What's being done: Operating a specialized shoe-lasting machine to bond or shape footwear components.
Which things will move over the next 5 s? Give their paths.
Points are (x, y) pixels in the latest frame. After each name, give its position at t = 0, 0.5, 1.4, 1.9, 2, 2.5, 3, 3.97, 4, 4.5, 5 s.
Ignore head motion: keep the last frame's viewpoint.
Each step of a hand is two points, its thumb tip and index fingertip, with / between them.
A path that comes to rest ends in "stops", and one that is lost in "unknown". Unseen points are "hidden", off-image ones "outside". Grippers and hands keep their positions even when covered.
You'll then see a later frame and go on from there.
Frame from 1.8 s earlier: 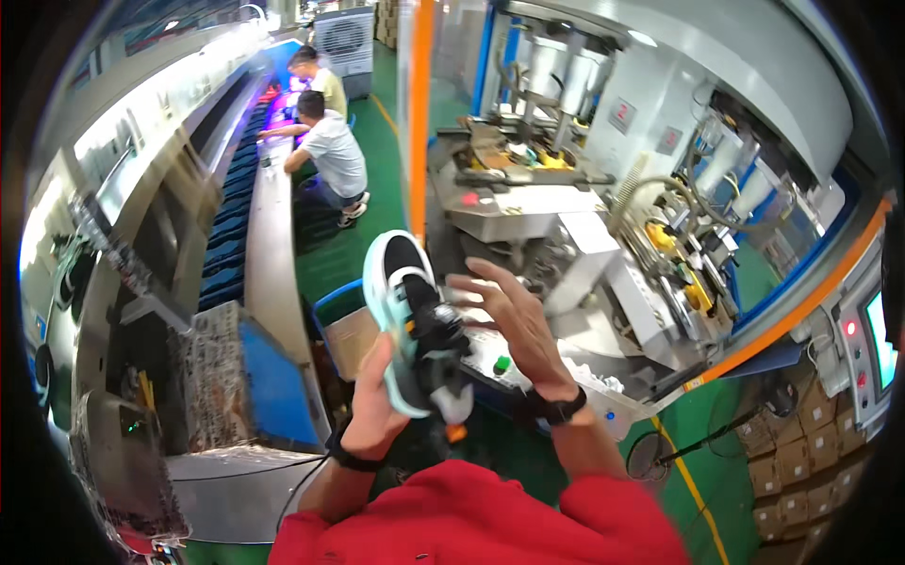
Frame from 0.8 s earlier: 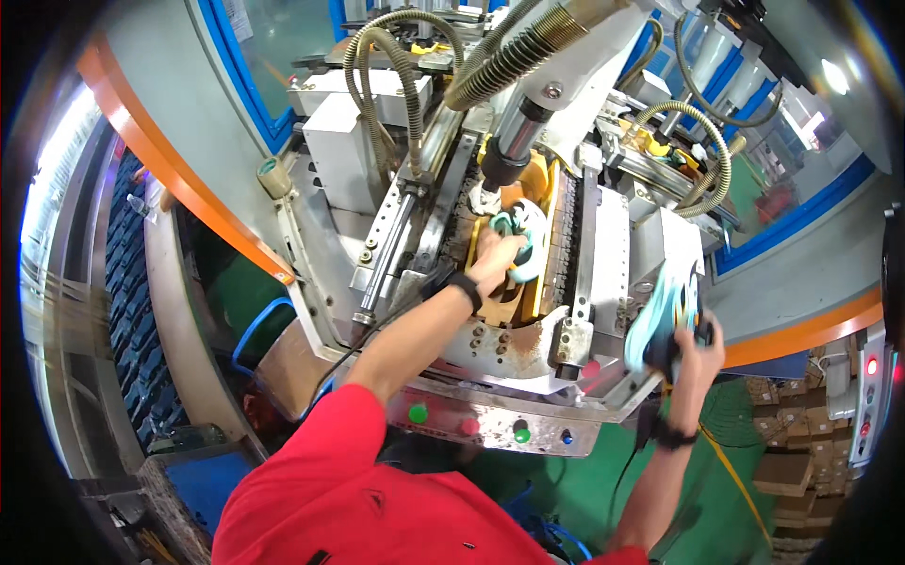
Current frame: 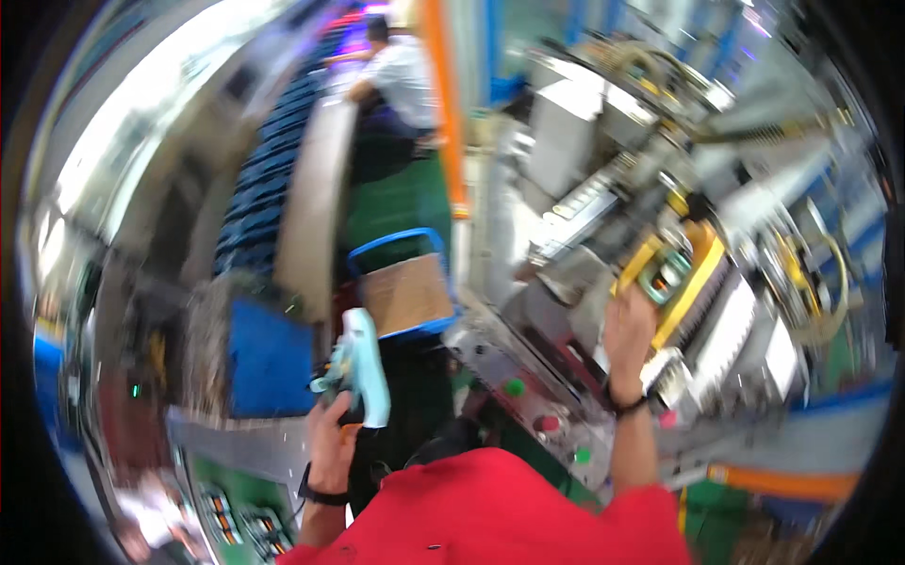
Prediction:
black and mint sneaker: (356, 370) (339, 474) (214, 475) hidden hidden hidden hidden hidden hidden hidden (215, 479)
black and mint sneaker: hidden (85, 302) (96, 296) (78, 323) (69, 320) (183, 409) (612, 440) (749, 337) (736, 325) (673, 268) (677, 279)
black and mint sneaker: hidden hidden hidden hidden hidden hidden (753, 410) (675, 312) (666, 317) (406, 329) (359, 475)
left hand: (348, 397)/(348, 382) (340, 479)/(343, 474) (224, 472)/(222, 478) (264, 466)/(265, 459) (274, 453)/(278, 451) (194, 402)/(234, 375) (576, 447)/(581, 389) (659, 316)/(660, 311) (646, 321)/(645, 313) (376, 372)/(374, 351) (376, 468)/(377, 464)
right hand: (614, 303)/(624, 289) (526, 351)/(523, 348) (107, 248)/(90, 262) (92, 295)/(78, 288) (73, 296)/(62, 281) (146, 343)/(155, 320) (607, 456)/(640, 419) (762, 330)/(772, 332) (750, 316)/(761, 318) (662, 267)/(682, 261) (533, 356)/(531, 350)

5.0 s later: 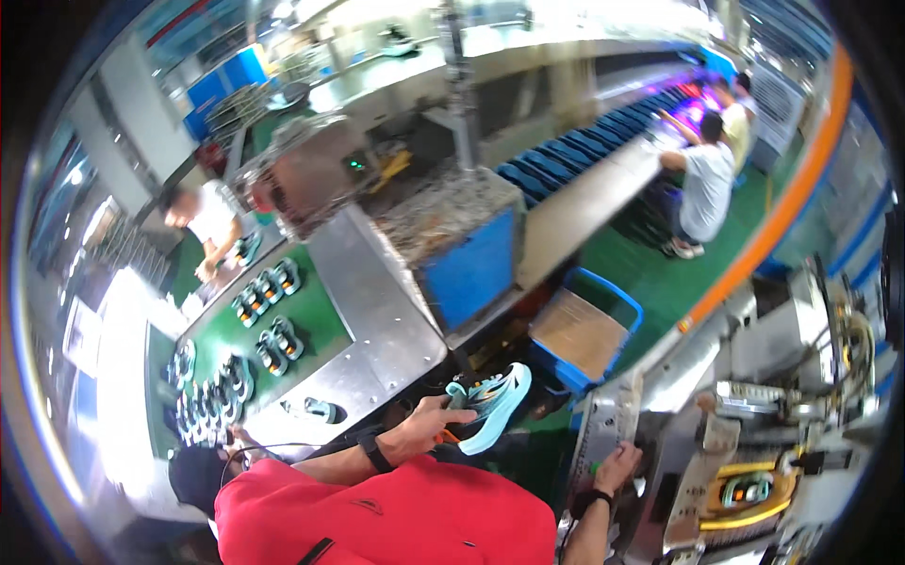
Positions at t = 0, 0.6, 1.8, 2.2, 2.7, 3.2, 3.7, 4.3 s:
black and mint sneaker: (488, 407) (317, 302) hidden hidden hidden hidden hidden hidden
black and mint sneaker: (287, 96) (287, 96) (277, 93) (392, 239) (672, 532) outside (751, 532) (752, 477)
black and mint sneaker: hidden hidden hidden hidden outside (753, 504) (756, 479) (599, 345)
left hand: (474, 412)/(472, 410) (335, 313)/(336, 318) (329, 274)/(351, 274) (388, 228)/(438, 239) (659, 511)/(685, 483) (729, 521)/(741, 491) (707, 479)/(706, 477) (528, 360)/(534, 352)
right hand: (619, 451)/(622, 446) (449, 96)/(444, 86) (309, 85)/(279, 61) (423, 208)/(394, 160) (649, 541)/(679, 542) outside (762, 534)/(762, 546) (701, 464)/(712, 458)

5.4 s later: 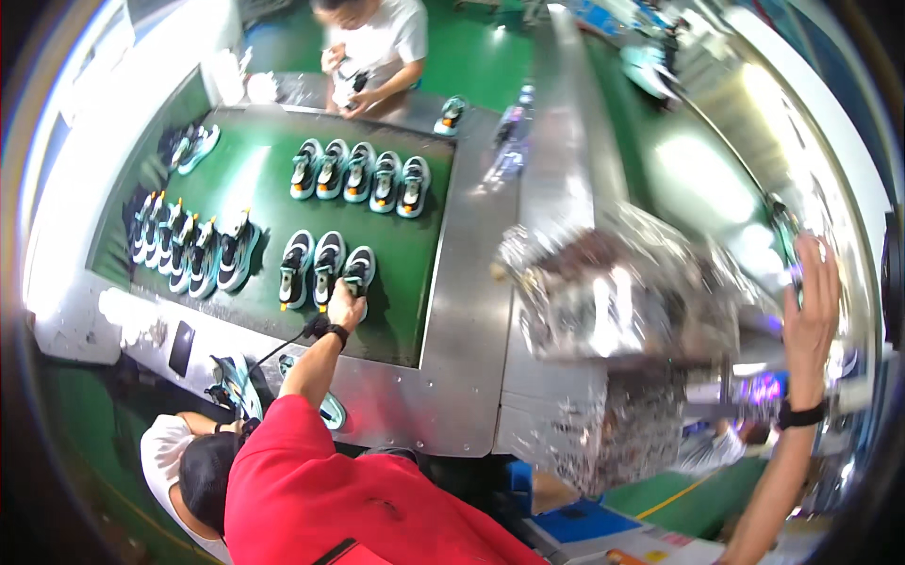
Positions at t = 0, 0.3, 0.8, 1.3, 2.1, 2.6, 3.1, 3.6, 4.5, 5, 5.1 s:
black and mint sneaker: (785, 240) (667, 78) (691, 126) (812, 446) outside outside outside outside hidden hidden hidden
black and mint sneaker: hidden hidden hidden hidden outside outside outside outside (446, 391) (424, 178) (432, 177)
left hand: (361, 299)/(345, 281) (367, 301)/(345, 284) (353, 299)/(336, 280) (554, 468)/(568, 429) outside outside outside outside/(556, 564) (423, 359)/(417, 359) (425, 214)/(411, 192) (434, 218)/(418, 196)
right hand: (803, 289)/(802, 243) (714, 83)/(670, 58) (698, 136)/(704, 110) (767, 470)/(823, 436) outside outside outside outside (711, 503)/(720, 495) (707, 112)/(698, 74) (692, 96)/(689, 71)

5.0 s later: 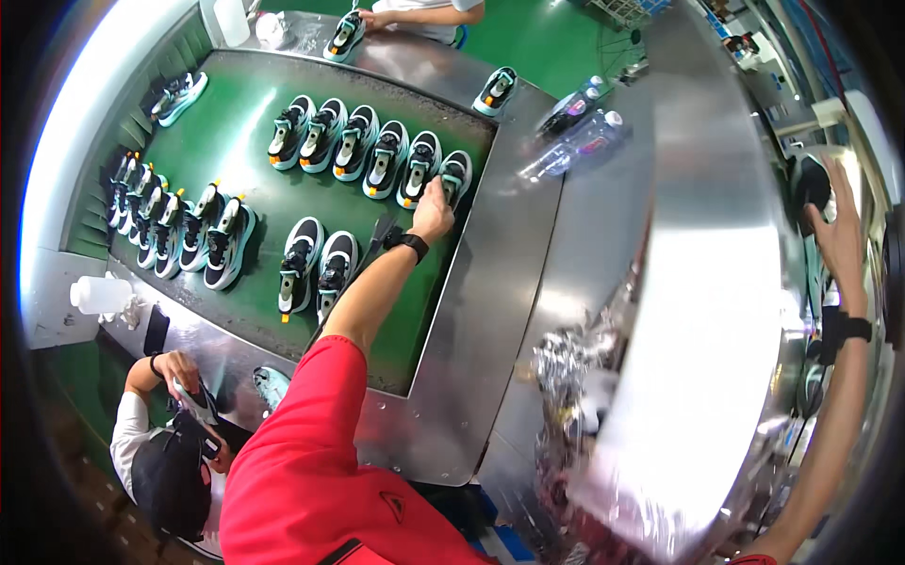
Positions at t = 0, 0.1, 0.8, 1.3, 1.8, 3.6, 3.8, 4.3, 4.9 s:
black and mint sneaker: (810, 198) (816, 176) (839, 283) outside outside outside stops
left hand: (447, 207)/(434, 176) (456, 213)/(443, 182) (461, 417)/(462, 411) outside outside outside outside outside outside
right hand: (819, 210)/(826, 162) (808, 179)/(813, 148) (866, 345)/(869, 319) outside outside outside outside unknown

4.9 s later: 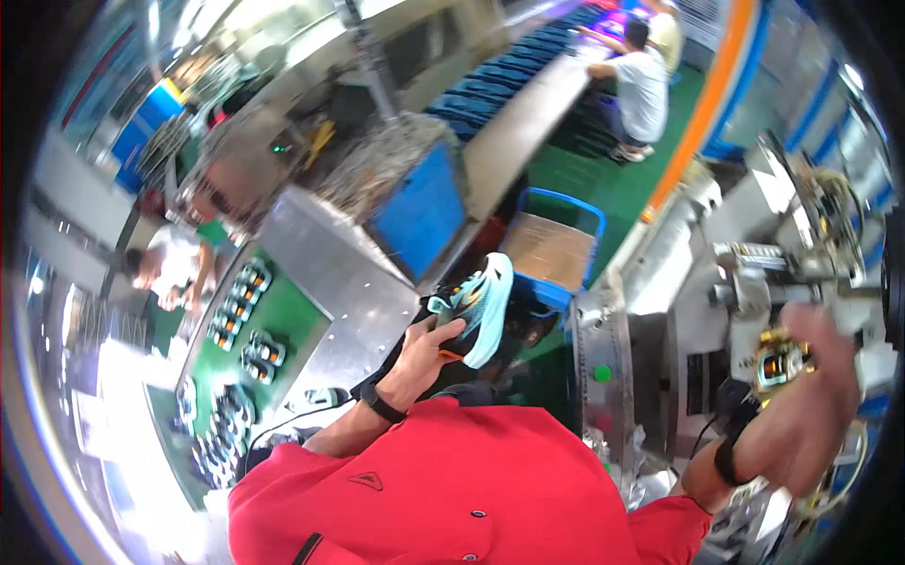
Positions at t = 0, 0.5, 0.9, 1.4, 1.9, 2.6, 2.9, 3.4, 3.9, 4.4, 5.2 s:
black and mint sneaker: (471, 311) (351, 304) (289, 271) (264, 264) stops
black and mint sneaker: hidden hidden hidden hidden hidden (779, 393) (771, 374) (760, 378) (656, 245) (555, 315) (287, 331)
black and mint sneaker: hidden (240, 87) (240, 87) (231, 98) (271, 62) (720, 450) (711, 529) (777, 443) (759, 376) (764, 374) hidden
left hand: (465, 323)/(469, 318) (354, 328)/(360, 332) (295, 275)/(298, 281) (300, 274)/(298, 274) (300, 195)/(350, 175) (719, 411)/(729, 380) (756, 389)/(754, 360) (740, 376)/(735, 378) (593, 268)/(597, 260) (526, 333)/(531, 330) (306, 336)/(305, 341)
right hand: (813, 400)/(815, 345) (192, 280)/(172, 268) (235, 85)/(213, 92) (232, 102)/(213, 102) (250, 30)/(271, 7) (708, 465)/(725, 465) (699, 544)/(716, 550) (785, 445)/(787, 452) (768, 371)/(779, 380) (621, 359)/(623, 352) (336, 74)/(330, 66)

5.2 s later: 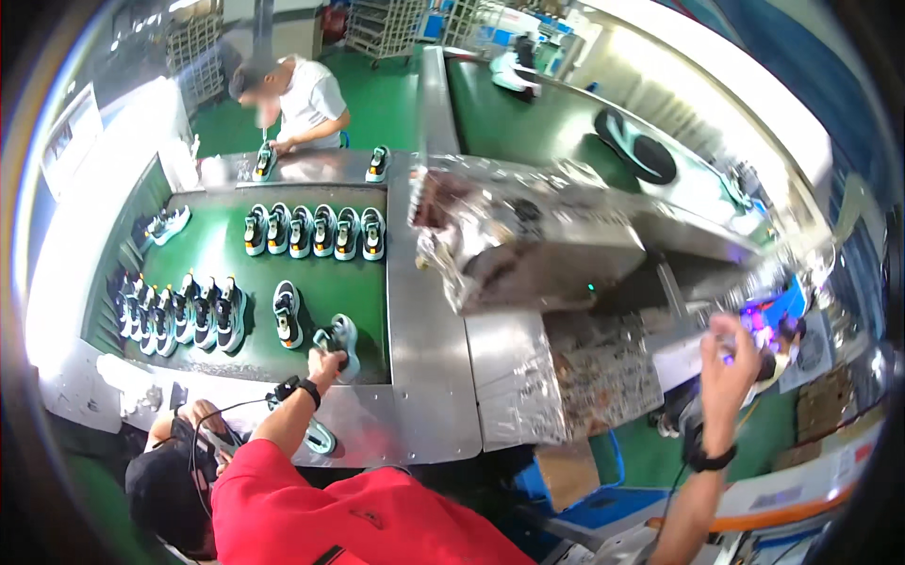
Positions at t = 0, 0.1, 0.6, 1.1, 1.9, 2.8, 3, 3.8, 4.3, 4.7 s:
black and mint sneaker: (339, 346) (321, 327) (314, 306) (319, 309) hidden hidden hidden hidden (309, 310) (309, 310)
black and mint sneaker: hidden hidden hidden hidden hidden outside outside (589, 533) (477, 485) (361, 357)
black and mint sneaker: (636, 145) (636, 145) (554, 55) (541, 73) outside hidden hidden outside hidden hidden
left hand: (347, 358)/(338, 354) (331, 342)/(317, 333) (332, 338)/(311, 327) (319, 335)/(302, 320) outside outside outside (578, 538)/(577, 533) (470, 489)/(465, 486) (364, 364)/(349, 360)
right hand: (709, 342)/(715, 329) (685, 216)/(688, 199) (540, 64)/(561, 67) (559, 88)/(575, 53) outside unknown

